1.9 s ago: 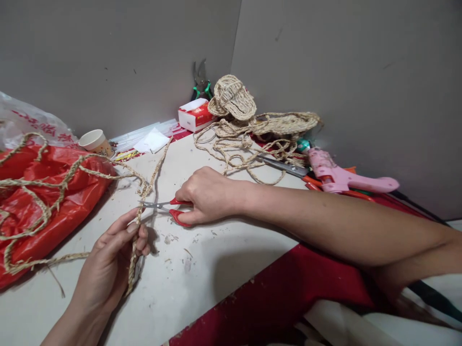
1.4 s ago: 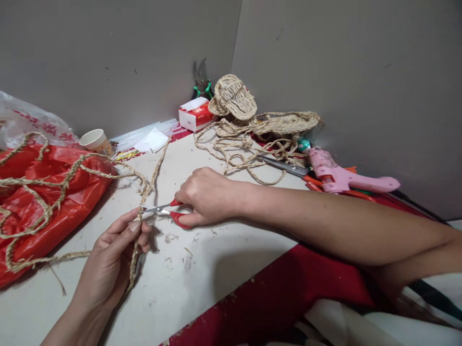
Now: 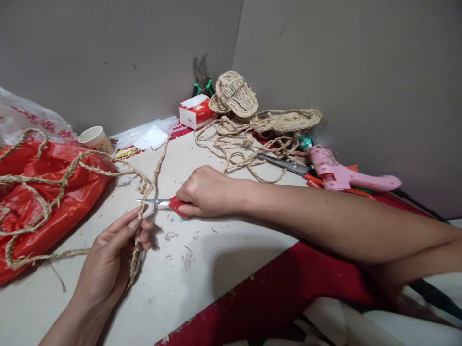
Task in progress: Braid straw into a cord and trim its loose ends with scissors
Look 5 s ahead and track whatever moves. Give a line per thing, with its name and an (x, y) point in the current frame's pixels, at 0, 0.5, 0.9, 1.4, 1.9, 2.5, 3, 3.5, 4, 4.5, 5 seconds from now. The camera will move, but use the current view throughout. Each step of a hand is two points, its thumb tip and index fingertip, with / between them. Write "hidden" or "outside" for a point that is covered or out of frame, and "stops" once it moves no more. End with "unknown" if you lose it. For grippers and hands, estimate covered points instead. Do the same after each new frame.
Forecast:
small red-handled scissors: (168, 203) (171, 213) (167, 200) (176, 202) (170, 212) (170, 205) (171, 214) (171, 198) (176, 199) (169, 211) (169, 211)
left hand: (143, 223)/(142, 212) (141, 223)/(140, 207) (142, 220)/(147, 214) (143, 224)/(134, 217) (146, 225)/(137, 218) (145, 225)/(133, 217) (146, 228)/(133, 211) (147, 228)/(136, 212) (144, 225)/(137, 216) (148, 225)/(141, 218) (150, 226)/(143, 218)
right hand: (179, 207)/(190, 206) (178, 230)/(201, 217) (172, 215)/(194, 212) (185, 221)/(205, 211) (181, 220)/(192, 213) (181, 215)/(195, 213) (177, 233)/(200, 219) (173, 211)/(200, 205) (181, 214)/(204, 204) (179, 218)/(190, 205) (180, 218)/(191, 208)

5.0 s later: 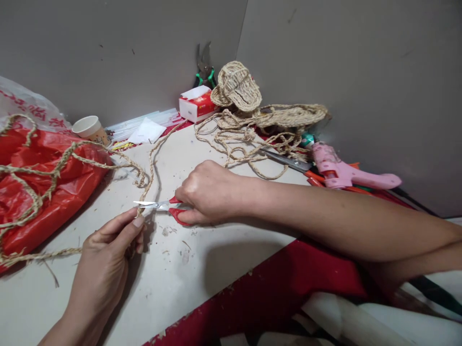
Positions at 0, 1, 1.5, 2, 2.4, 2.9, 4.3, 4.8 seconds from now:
small red-handled scissors: (167, 206) (168, 207) (166, 193) (166, 198) (166, 203) (166, 203) (159, 183) (165, 158)
braided straw cord: (139, 210) (139, 210) (127, 206) (132, 204) (138, 208) (137, 207) (150, 205) (167, 212)
left hand: (147, 221)/(139, 212) (148, 219)/(140, 211) (144, 219)/(130, 208) (136, 215)/(132, 206) (138, 218)/(138, 209) (138, 219)/(137, 208) (148, 222)/(150, 215) (160, 230)/(164, 229)
right hand: (178, 213)/(189, 203) (178, 213)/(190, 204) (175, 200)/(186, 199) (178, 206)/(187, 200) (177, 210)/(186, 197) (177, 210)/(189, 204) (153, 206)/(176, 210) (153, 174)/(168, 191)

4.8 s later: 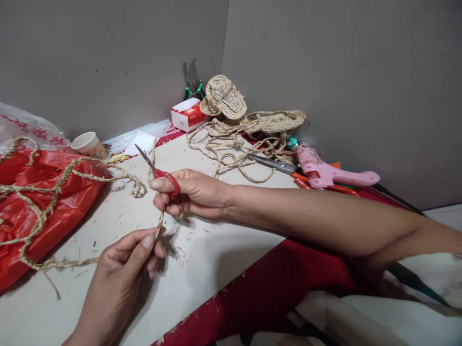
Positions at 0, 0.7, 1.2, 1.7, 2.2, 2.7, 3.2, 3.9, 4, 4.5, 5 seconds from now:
small red-handled scissors: (156, 172) (159, 169) (154, 207) (158, 214) (159, 212) (159, 213) (160, 213) (160, 214) (160, 215) (161, 216) (154, 203)
braided straw cord: (160, 221) (161, 222) (133, 217) (129, 222) (130, 221) (130, 220) (131, 220) (136, 222) stops
left hand: (155, 238)/(160, 237) (161, 242)/(158, 230) (136, 229)/(138, 222) (133, 228)/(134, 225) (133, 229)/(134, 221) (134, 228)/(135, 219) (135, 229)/(135, 219) (139, 231)/(138, 221) stops
right hand: (145, 187)/(160, 202) (145, 181)/(159, 202) (164, 218)/(181, 213) (168, 222)/(175, 205) (168, 221)/(178, 205) (169, 220)/(180, 209) (170, 221)/(181, 213) (172, 222)/(183, 214) (173, 221)/(184, 216) (174, 223)/(192, 216) (165, 218)/(188, 212)

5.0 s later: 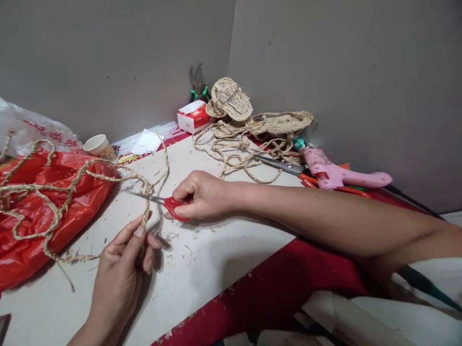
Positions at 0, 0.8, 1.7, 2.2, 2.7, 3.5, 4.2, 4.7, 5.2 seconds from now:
small red-handled scissors: (163, 202) (176, 138) (167, 185) (172, 213) (168, 215) (164, 201) (173, 150) (182, 140) (176, 142)
braided straw cord: (145, 219) (165, 212) (149, 211) (141, 212) (143, 217) (142, 216) (162, 210) (169, 212) (153, 210)
left hand: (147, 229)/(148, 218) (162, 240)/(164, 236) (152, 225)/(151, 222) (146, 226)/(143, 223) (148, 226)/(143, 221) (148, 227)/(145, 220) (167, 241)/(157, 223) (167, 243)/(159, 242) (150, 231)/(152, 226)
right hand: (173, 216)/(196, 211) (169, 146)/(186, 168) (168, 202)/(187, 203) (184, 220)/(195, 210) (178, 223)/(191, 214) (170, 214)/(190, 213) (165, 157)/(169, 182) (171, 138)/(172, 164) (163, 152)/(166, 170)

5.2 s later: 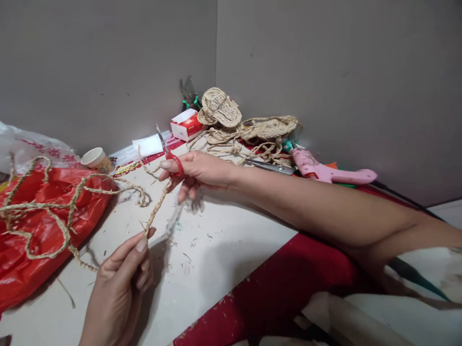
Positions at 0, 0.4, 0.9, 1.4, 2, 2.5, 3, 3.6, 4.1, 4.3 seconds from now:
small red-handled scissors: (169, 154) (167, 203) (172, 216) (170, 220) (170, 219) (170, 225) (171, 226) (164, 213) (160, 209) (161, 211)
braided straw cord: (151, 220) (143, 220) (145, 222) (145, 227) (140, 223) (145, 224) (147, 224) (140, 225) (132, 225) (133, 225)
left hand: (148, 241)/(150, 236) (145, 235)/(147, 231) (148, 236)/(144, 231) (149, 237)/(144, 231) (145, 234)/(141, 232) (150, 236)/(145, 237) (149, 236)/(146, 236) (146, 235)/(142, 234) (142, 233)/(132, 232) (139, 233)/(133, 233)
right hand: (157, 164)/(162, 181) (178, 212)/(197, 208) (186, 222)/(196, 212) (182, 224)/(193, 217) (183, 224)/(193, 218) (183, 230)/(192, 220) (183, 231)/(193, 223) (176, 221)/(191, 220) (170, 222)/(188, 220) (172, 221)/(187, 220)

